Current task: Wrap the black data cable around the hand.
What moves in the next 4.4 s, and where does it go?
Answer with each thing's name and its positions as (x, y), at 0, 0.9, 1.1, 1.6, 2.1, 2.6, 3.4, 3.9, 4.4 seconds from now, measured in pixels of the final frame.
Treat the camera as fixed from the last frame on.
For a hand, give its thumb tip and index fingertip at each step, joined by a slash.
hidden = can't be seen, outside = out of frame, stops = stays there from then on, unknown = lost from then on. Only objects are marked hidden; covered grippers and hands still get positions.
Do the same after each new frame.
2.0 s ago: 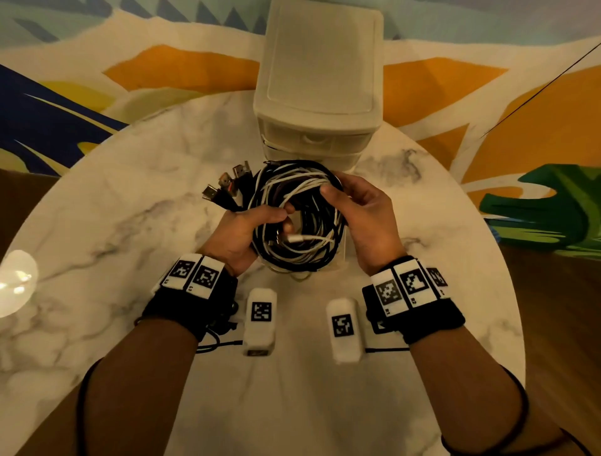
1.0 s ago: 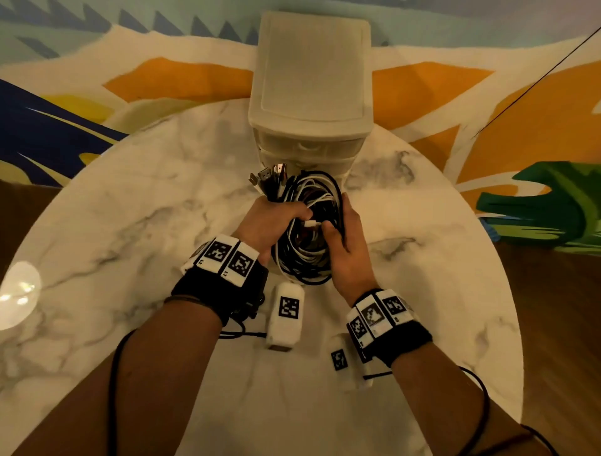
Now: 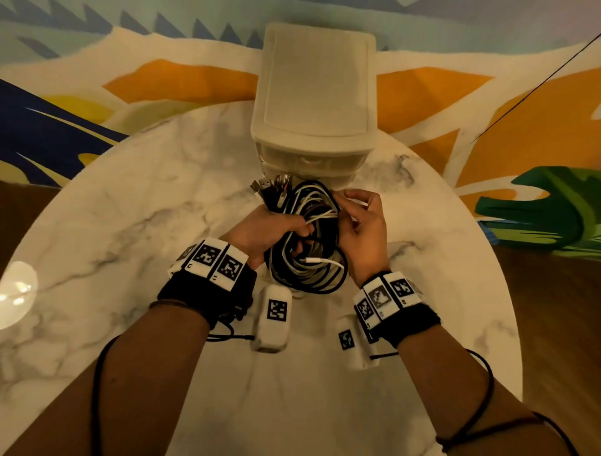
coiled bundle of black and white data cables: (306, 235) (314, 252) (317, 258) (317, 262) (321, 264) (320, 260) (315, 252) (320, 255) (320, 253)
left hand: (304, 232)/(311, 229) (316, 230)/(291, 213) (316, 223)/(285, 212) (324, 228)/(282, 195) (320, 233)/(286, 200) (308, 231)/(294, 200) (299, 225)/(289, 194) (321, 239)/(314, 209) (319, 239)/(312, 209)
right hand: (345, 213)/(333, 192) (336, 228)/(340, 203) (327, 213)/(338, 177) (282, 199)/(279, 187) (304, 198)/(290, 181) (328, 312)/(344, 304) (343, 240)/(331, 222) (337, 237)/(317, 217) (332, 339)/(322, 324)

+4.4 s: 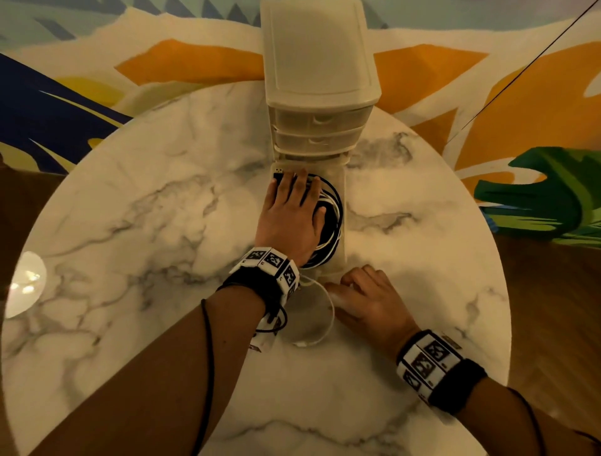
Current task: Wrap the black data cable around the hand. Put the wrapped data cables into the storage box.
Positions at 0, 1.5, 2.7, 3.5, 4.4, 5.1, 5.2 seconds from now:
coiled bundle of black and white data cables: (321, 221) (318, 225) (321, 199) (313, 174) (306, 180) (302, 178) (301, 177)
clear plastic drawer: (317, 224) (317, 224) (317, 224) (308, 184) (303, 190) (299, 186) (298, 185)
left hand: (321, 207)/(314, 180) (310, 209)/(310, 180) (303, 184)/(299, 160) (323, 181)/(294, 152) (326, 208)/(294, 155) (314, 199)/(289, 151) (314, 200)/(290, 151)
right hand: (333, 299)/(323, 284) (323, 199)/(342, 229) (320, 177)/(336, 172) (318, 165)/(341, 163) (298, 253)/(319, 173) (287, 229)/(313, 158) (289, 230)/(311, 157)

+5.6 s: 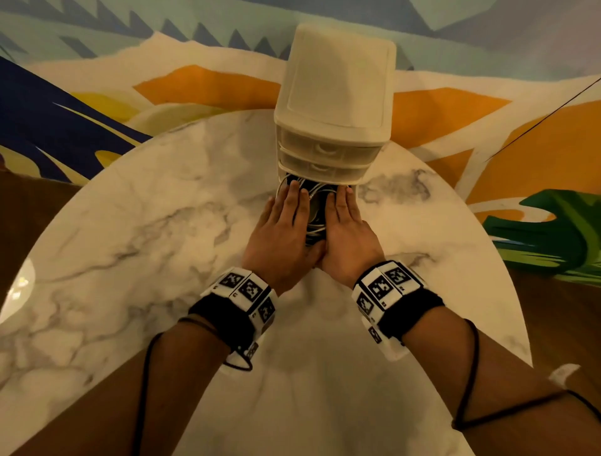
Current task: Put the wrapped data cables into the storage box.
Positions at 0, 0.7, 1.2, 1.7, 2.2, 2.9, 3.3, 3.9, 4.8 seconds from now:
coiled bundle of black and white data cables: (316, 209) (318, 211) (328, 206) (321, 201) (320, 206) (322, 205) (319, 208) (319, 204) (322, 204)
left hand: (327, 236)/(303, 187) (304, 225)/(300, 210) (327, 231)/(317, 234) (330, 238)/(325, 233) (331, 250)/(333, 229) (320, 242)/(326, 232) (307, 255)/(317, 237) (310, 243)/(317, 222) (310, 244)/(306, 208)
right hand: (303, 252)/(332, 190) (308, 258)/(343, 194) (326, 263)/(350, 192) (319, 262)/(346, 197) (320, 259)/(343, 195) (327, 241)/(337, 197) (330, 239)/(338, 198) (328, 233)/(340, 193) (314, 238)/(338, 197)

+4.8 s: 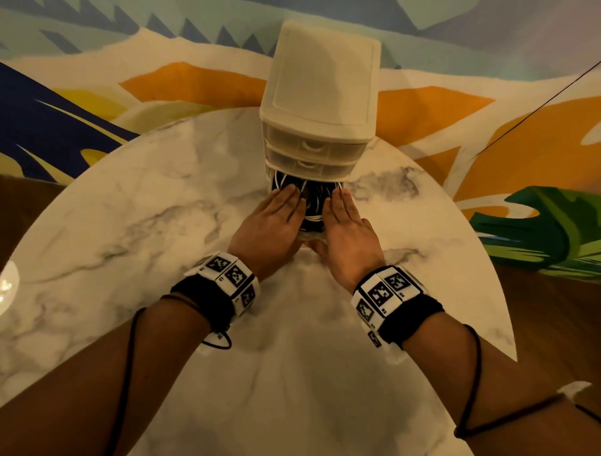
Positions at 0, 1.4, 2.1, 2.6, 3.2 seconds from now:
coiled bundle of black and white data cables: (312, 201) (303, 193) (297, 183) (297, 178) hidden
clear plastic drawer: (311, 211) (300, 201) (297, 191) (300, 185) (300, 183)
left hand: (301, 242)/(297, 206) (282, 217)/(283, 186) (287, 210)/(283, 198) (311, 218)/(312, 191) (284, 221)/(286, 198)
right hand: (305, 236)/(328, 194) (311, 216)/(317, 202) (323, 196)/(326, 213) (325, 203)/(322, 208) (307, 208)/(309, 193)

